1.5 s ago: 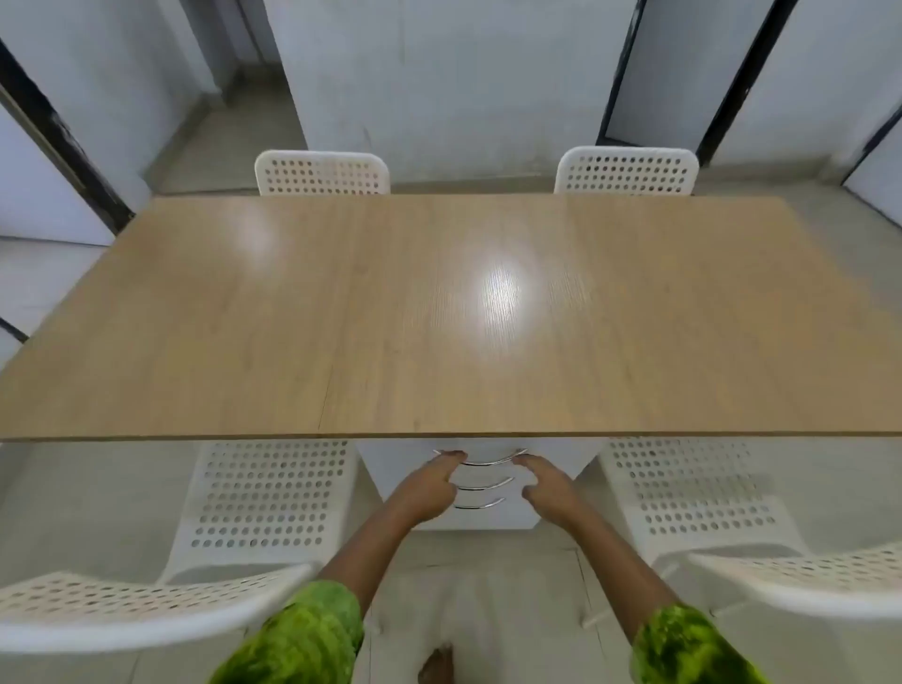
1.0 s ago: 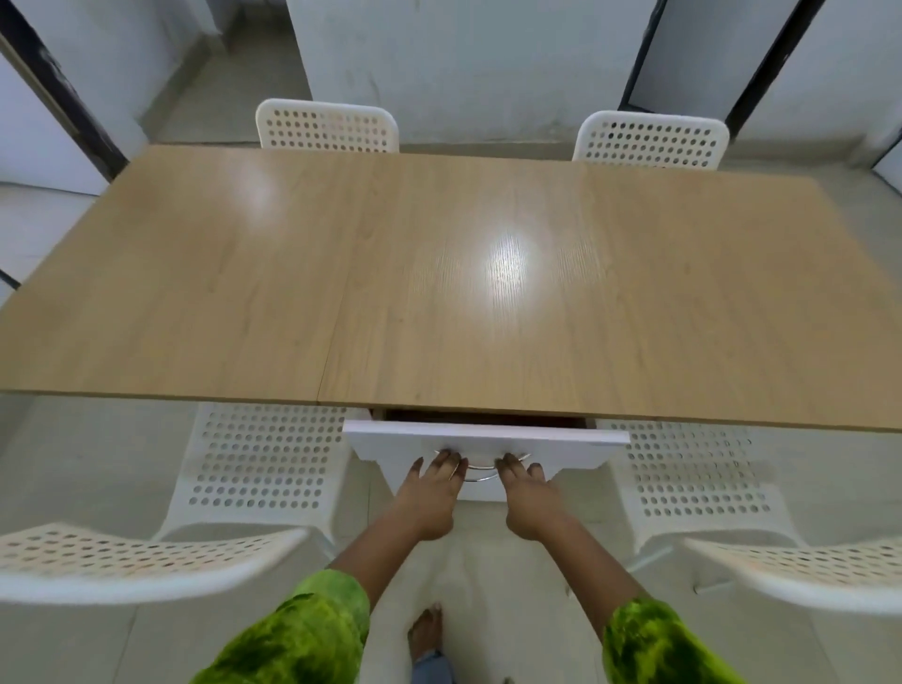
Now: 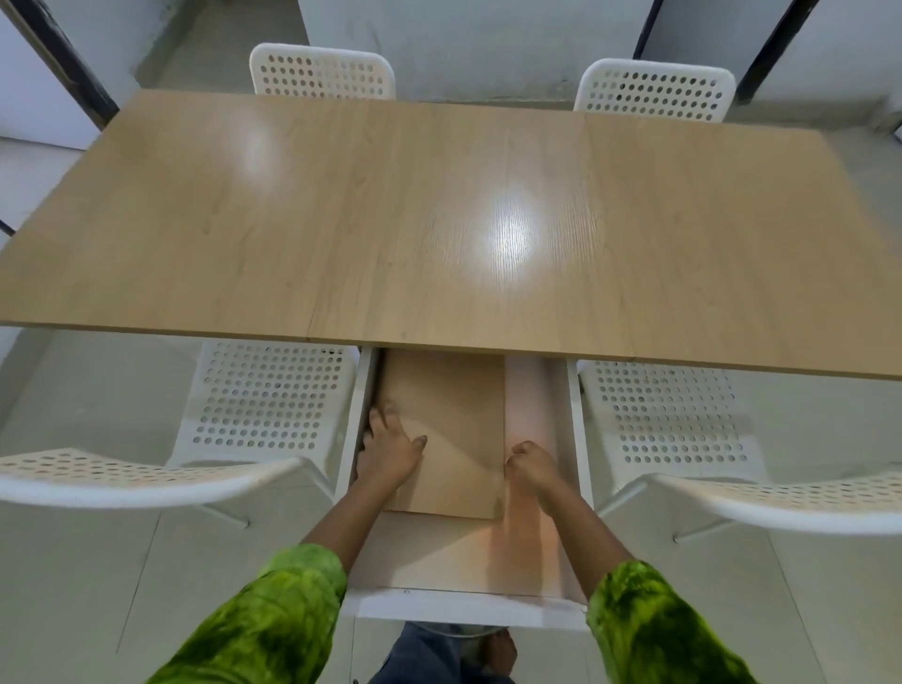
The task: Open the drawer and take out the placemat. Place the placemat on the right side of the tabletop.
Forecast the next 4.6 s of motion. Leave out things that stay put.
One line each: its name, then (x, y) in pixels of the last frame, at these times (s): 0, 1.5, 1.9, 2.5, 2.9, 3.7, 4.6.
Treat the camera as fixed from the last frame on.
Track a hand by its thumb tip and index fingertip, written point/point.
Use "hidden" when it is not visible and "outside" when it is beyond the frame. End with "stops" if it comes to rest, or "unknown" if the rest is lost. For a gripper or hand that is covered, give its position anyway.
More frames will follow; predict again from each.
stack of tan placemats: (444, 434) (561, 541) (497, 406) (436, 215) (445, 204) (435, 226) (442, 212)
left hand: (423, 435)/(386, 401) (608, 440)/(546, 407) (513, 308)/(523, 295) (370, 235)/(356, 203) (380, 287)/(382, 273) (359, 314)/(367, 301) (367, 292)/(379, 289)
right hand: (513, 463)/(507, 455) (561, 472)/(541, 461) (518, 369)/(479, 334) (529, 129)/(515, 139) (554, 105)/(538, 88) (460, 278)/(449, 245) (418, 306)/(421, 317)

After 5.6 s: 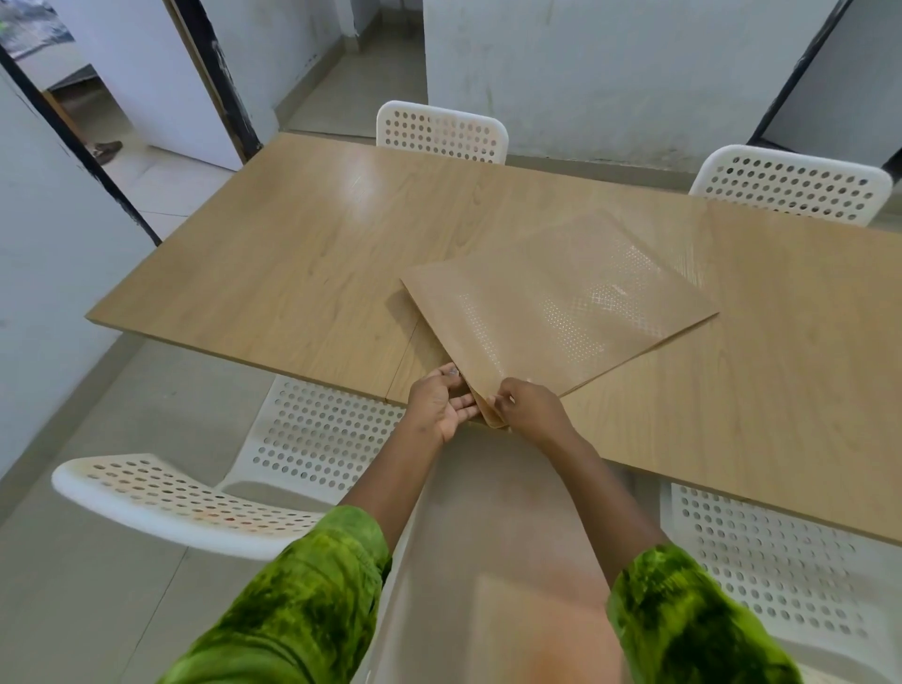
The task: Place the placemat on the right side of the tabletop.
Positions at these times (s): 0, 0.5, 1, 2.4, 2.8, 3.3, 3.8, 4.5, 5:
stack of tan placemats: (552, 313) (473, 293) stops
tan placemat: (552, 313) (557, 300) (552, 296) outside outside outside outside outside (890, 437)
left hand: (463, 384)/(463, 368) (477, 327)/(456, 345) (457, 332)/(467, 327) outside (875, 399)/(874, 348) (823, 419)/(798, 379) (805, 421)/(767, 392) (900, 386)/(869, 355) (892, 380)/(856, 343)
right hand: (497, 392)/(505, 406) (511, 369)/(516, 379) (558, 332)/(544, 348) outside outside outside outside outside outside

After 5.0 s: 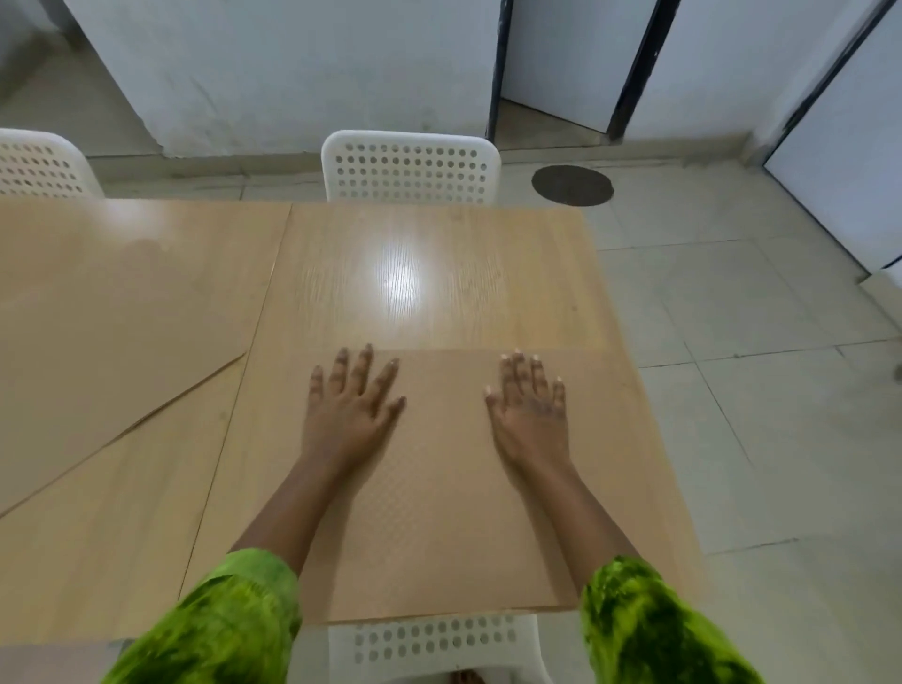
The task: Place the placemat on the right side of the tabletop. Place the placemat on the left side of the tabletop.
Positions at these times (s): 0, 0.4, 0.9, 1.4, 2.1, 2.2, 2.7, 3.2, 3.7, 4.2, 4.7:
stack of tan placemats: (85, 360) (85, 360) (85, 360) (85, 360) (85, 360) (85, 360) (85, 360) (85, 360) (149, 371) (156, 387) (133, 393)
left hand: (399, 400)/(391, 356) (406, 442)/(388, 381) (347, 487)/(329, 434) (289, 511)/(278, 472) outside outside outside outside outside outside outside
right hand: (495, 390)/(511, 354) (512, 428)/(530, 382) (571, 487)/(604, 446) (486, 505)/(487, 463) outside outside outside outside outside outside outside

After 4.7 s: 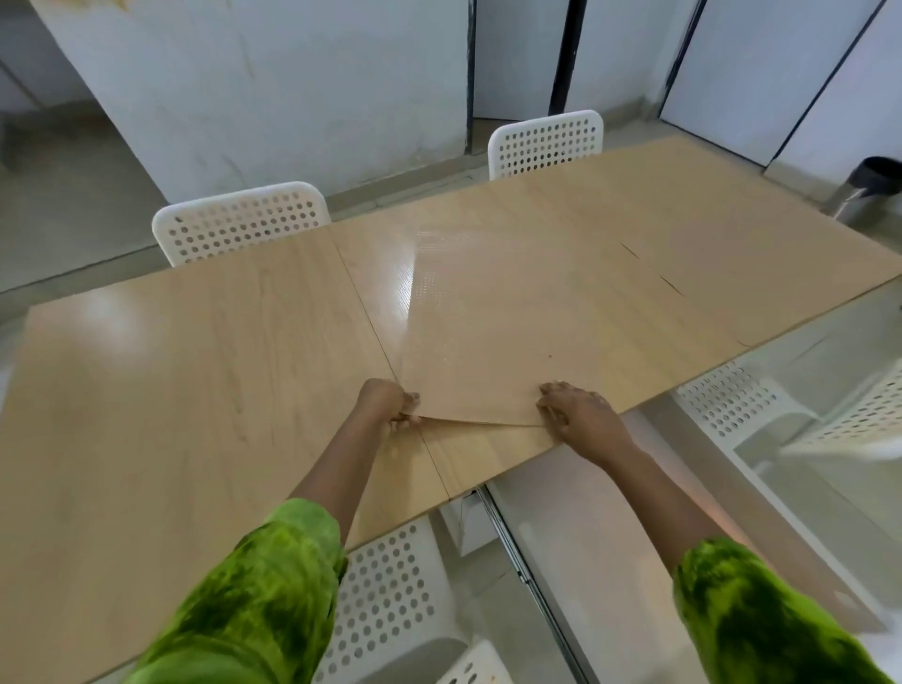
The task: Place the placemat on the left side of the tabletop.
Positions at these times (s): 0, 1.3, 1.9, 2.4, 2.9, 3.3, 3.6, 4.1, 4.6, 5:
stack of tan placemats: (500, 322) (518, 315) stops
tan placemat: (500, 322) (500, 330) (259, 425) (94, 520) (174, 499) (194, 508) (196, 505) (196, 500) (184, 506) (184, 506)
left hand: (412, 397)/(415, 405) (478, 355)/(488, 362) (28, 438)/(80, 404) outside outside (21, 581)/outside (15, 586)/(3, 558) (107, 467)/(81, 443) (129, 446)/(127, 411) (129, 469)/(122, 428)
right hand: (546, 409)/(538, 399) (489, 371)/(479, 385) (414, 330)/(446, 299) (315, 410)/(303, 419) (351, 405)/(355, 402) (370, 422)/(384, 405) (368, 418)/(380, 404) (267, 410)/(276, 386) (258, 393)/(275, 357) (228, 428)/(263, 384)

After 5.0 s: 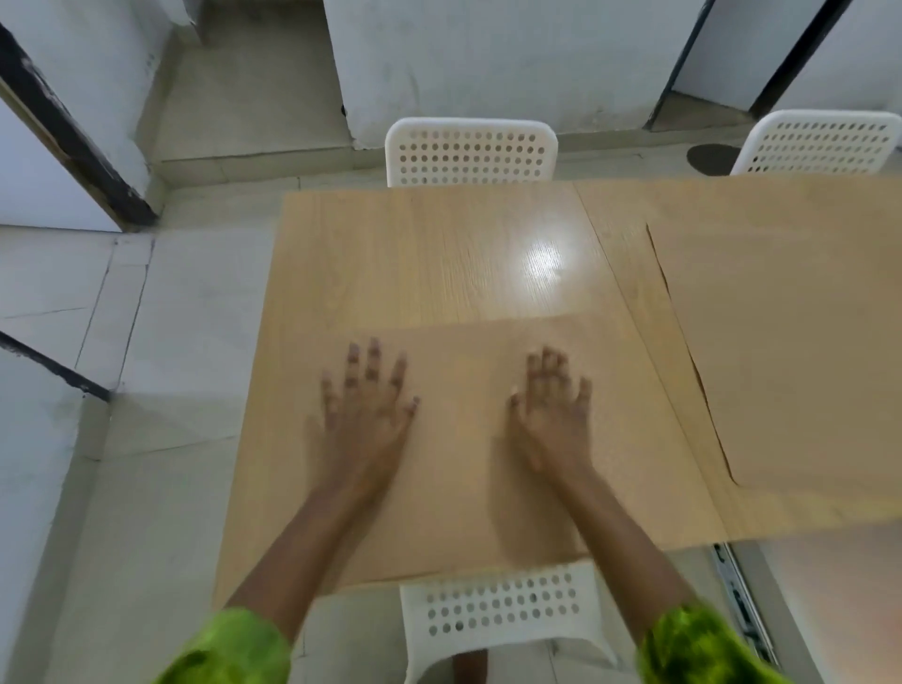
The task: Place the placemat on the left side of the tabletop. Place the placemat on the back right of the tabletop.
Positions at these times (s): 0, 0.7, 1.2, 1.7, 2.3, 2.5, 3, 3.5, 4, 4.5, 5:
stack of tan placemats: (803, 350) (803, 350) (803, 350) (853, 371) outside stops
tan placemat: hidden hidden hidden (858, 372) outside outside (883, 369) outside (580, 385) (167, 489) (114, 284)
left hand: (412, 397)/(397, 349) (377, 468)/(356, 422) (595, 448)/(572, 408) (777, 477)/(740, 416) (875, 402)/(877, 398) (873, 381)/(885, 382) (856, 443)/(747, 412) (853, 411)/(854, 373) (470, 406)/(531, 341) outside outside
right hand: (520, 388)/(537, 347) (600, 458)/(621, 417) (738, 472)/(722, 440) (818, 498)/(800, 465) (805, 484)/(802, 473) (811, 480)/(800, 471) (857, 445)/(839, 461) outside (735, 368)/(723, 369) (470, 389)/(474, 408) (359, 256)/(345, 260)

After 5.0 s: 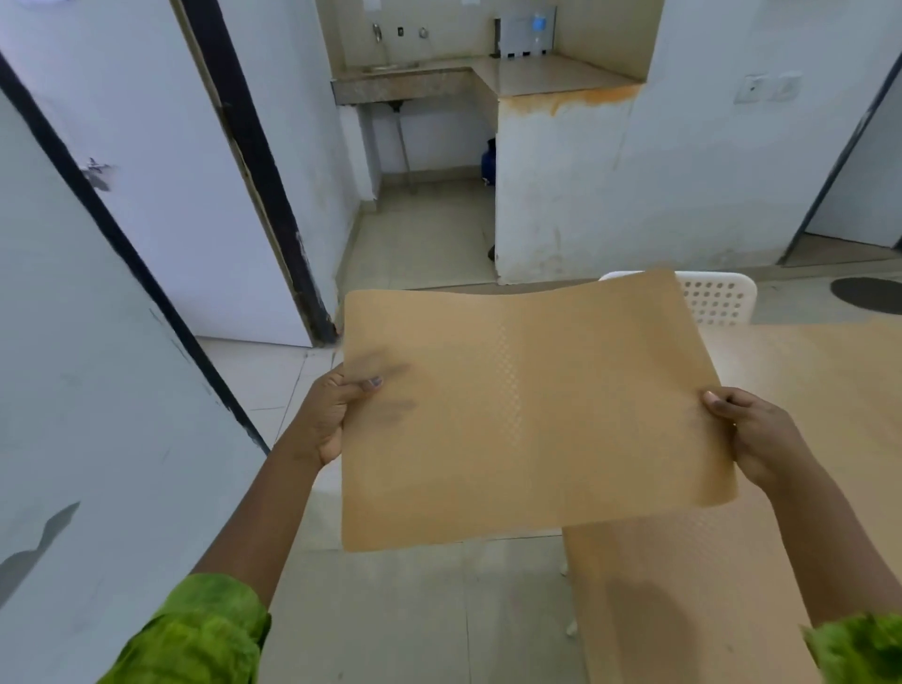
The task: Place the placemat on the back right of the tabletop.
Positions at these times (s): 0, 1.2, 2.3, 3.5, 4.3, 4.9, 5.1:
tan placemat: (528, 409) (594, 257) (693, 283) (671, 364) stops
left hand: (383, 383)/(389, 364) (543, 203)/(553, 201) (735, 225)/(756, 228) (776, 357)/(825, 370) (774, 358)/(814, 375) stops
right hand: (702, 396)/(700, 399) (696, 317)/(693, 308) (644, 361)/(646, 348) (569, 358)/(556, 374) (559, 361)/(545, 374) (557, 358)/(547, 370) (561, 356)/(552, 370)

